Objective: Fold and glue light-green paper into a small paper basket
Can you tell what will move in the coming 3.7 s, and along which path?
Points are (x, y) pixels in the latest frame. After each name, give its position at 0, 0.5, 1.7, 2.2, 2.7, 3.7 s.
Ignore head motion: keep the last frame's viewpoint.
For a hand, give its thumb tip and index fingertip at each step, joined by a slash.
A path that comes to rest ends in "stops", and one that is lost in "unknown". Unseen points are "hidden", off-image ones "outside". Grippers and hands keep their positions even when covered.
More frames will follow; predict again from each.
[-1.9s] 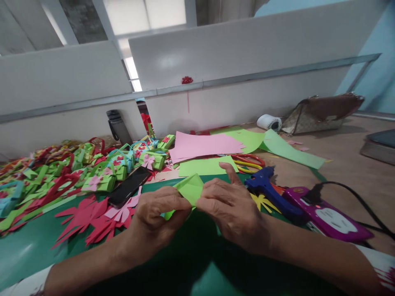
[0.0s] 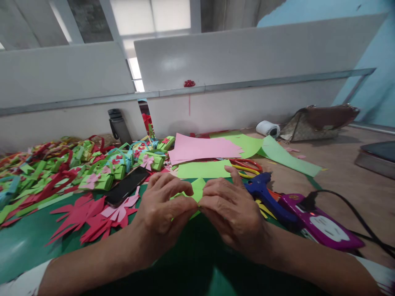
light-green folded paper: (194, 194) (192, 193) (195, 190) (193, 192) (196, 196) (185, 181)
blue hot glue gun: (266, 193) (266, 193) (266, 193) (266, 193) (266, 193) (256, 188)
left hand: (192, 201)/(198, 210) (187, 209)/(195, 215) (179, 201)/(187, 206) unknown
right hand: (208, 204)/(199, 209) (206, 214)/(198, 213) (213, 200)/(208, 205) (210, 213)/(204, 213) (228, 207)/(222, 208) (270, 201)/(252, 183)

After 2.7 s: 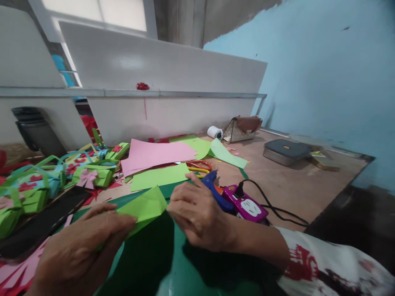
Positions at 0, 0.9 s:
light-green folded paper: (143, 210) (129, 196)
blue hot glue gun: (214, 186) (205, 185)
right hand: (176, 212)/(172, 215) (215, 193)/(202, 180)

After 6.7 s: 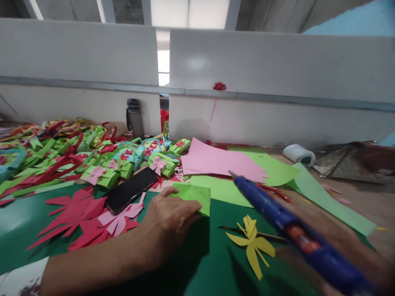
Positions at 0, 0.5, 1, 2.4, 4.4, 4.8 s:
light-green folded paper: (194, 198) (229, 223) (241, 233) (241, 230) (221, 252) (212, 244)
blue hot glue gun: hidden (272, 227) hidden (281, 227) (385, 201) (297, 194)
yellow paper flower: (252, 243) (252, 243) (252, 243) (252, 243) (286, 214) (342, 252)
left hand: (198, 212)/(198, 214) (230, 237)/(240, 252) (246, 252)/(258, 266) (238, 244)/(248, 261) (296, 209)/(289, 202) (207, 232)/(213, 218)

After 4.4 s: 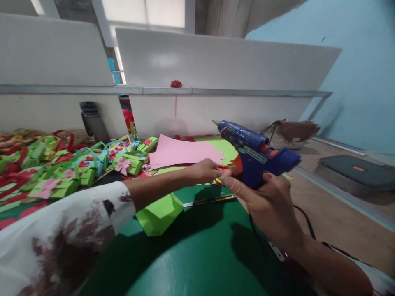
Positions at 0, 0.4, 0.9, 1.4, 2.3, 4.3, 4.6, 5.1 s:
light-green folded paper: (160, 214) (154, 210) (146, 201) (154, 209) (143, 208) (148, 210) (154, 213) (152, 218)
blue hot glue gun: (254, 152) (219, 161) (198, 166) (192, 171) (193, 193) (189, 192) stops
yellow paper flower: (219, 178) (242, 190) stops
left hand: (230, 174)/(229, 171) (158, 206)/(166, 196) (147, 207)/(141, 218) (160, 217)/(169, 215) (151, 206)/(141, 218) (138, 247)/(144, 249) (143, 244)/(138, 253) (155, 234)/(153, 239)
right hand: (227, 176)/(226, 178) (201, 183)/(208, 186) (182, 192)/(187, 191) (181, 199)/(185, 196) (217, 206)/(198, 190) (184, 223)/(157, 221) (188, 224)/(172, 233) (180, 207)/(177, 217)

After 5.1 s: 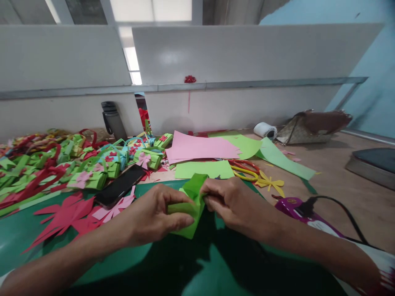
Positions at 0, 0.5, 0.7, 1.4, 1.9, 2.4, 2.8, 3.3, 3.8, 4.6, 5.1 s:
light-green folded paper: (190, 206) (189, 204) (190, 203) (192, 201) (192, 198) (191, 199) (189, 205) (189, 204) (186, 197) (184, 209) (182, 218)
left hand: (190, 221)/(188, 226) (193, 216)/(187, 226) (193, 218)/(189, 223) (192, 224)/(198, 232) (197, 226)/(198, 231) (197, 227)/(199, 224) (202, 229)/(200, 225) (201, 220)/(196, 218) (196, 211)/(188, 209) (183, 230)/(172, 212) (181, 213)/(178, 220)
right hand: (209, 198)/(208, 207) (202, 209)/(203, 215) (202, 206)/(205, 214) (206, 212)/(204, 216) (207, 217)/(211, 224) (209, 220)/(207, 221) (209, 220)/(198, 213) (209, 213)/(191, 186) (200, 210)/(203, 214) (191, 223)/(192, 230) (191, 226)/(190, 231)

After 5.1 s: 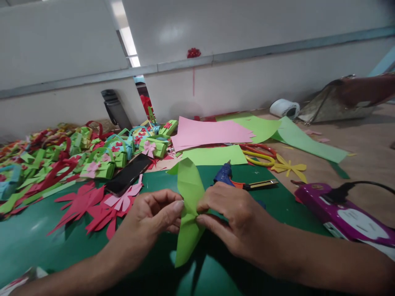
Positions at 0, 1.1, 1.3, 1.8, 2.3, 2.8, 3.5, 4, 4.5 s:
light-green folded paper: (189, 207) (189, 206) (188, 205) (186, 208) (184, 210) (181, 211) (183, 210) (188, 228) (191, 190)
left hand: (188, 203)/(185, 210) (188, 206)/(180, 211) (187, 206)/(181, 214) (191, 225)/(191, 235) (192, 220)/(192, 257) (192, 220)/(209, 287) (181, 207)/(173, 227) (189, 217)/(187, 215) (196, 198)/(196, 193)
right hand: (199, 216)/(199, 220) (206, 285)/(202, 240) (204, 241)/(199, 226) (211, 228)/(203, 226) (213, 233)/(205, 235) (211, 231)/(203, 231) (207, 213)/(198, 210) (207, 212)/(180, 173) (216, 188)/(213, 194)

